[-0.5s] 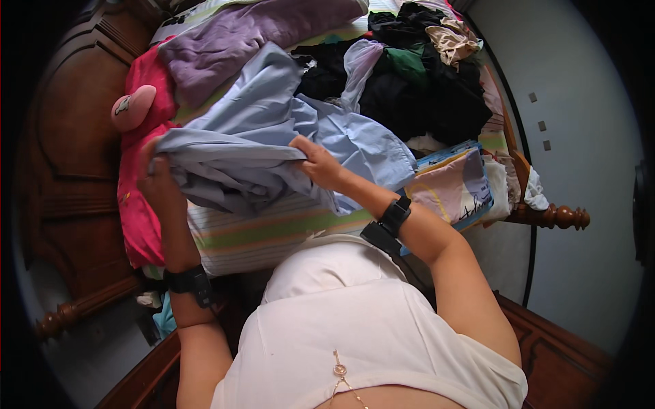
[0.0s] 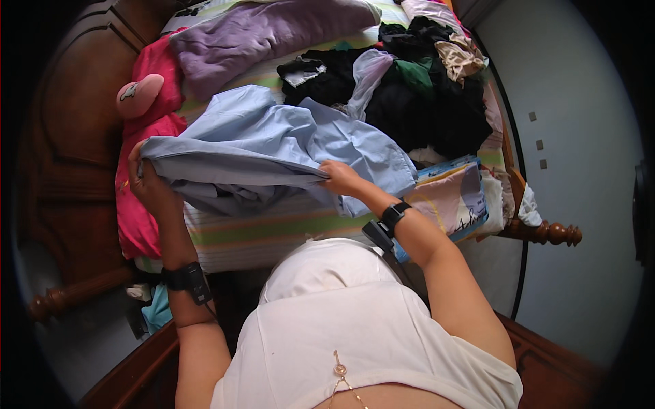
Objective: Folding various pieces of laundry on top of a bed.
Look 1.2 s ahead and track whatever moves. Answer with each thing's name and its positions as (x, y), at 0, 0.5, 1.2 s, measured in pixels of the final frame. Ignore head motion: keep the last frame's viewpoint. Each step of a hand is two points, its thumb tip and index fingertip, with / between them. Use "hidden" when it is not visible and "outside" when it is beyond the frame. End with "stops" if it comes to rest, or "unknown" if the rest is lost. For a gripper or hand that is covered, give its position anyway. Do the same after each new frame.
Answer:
light blue cloth: (276, 151) (269, 163) (346, 91)
left hand: (147, 156)/(146, 143) (155, 161)/(156, 152) (155, 93)/(156, 82)
right hand: (317, 185)/(317, 180) (363, 204)/(366, 198) (530, 91)/(534, 79)

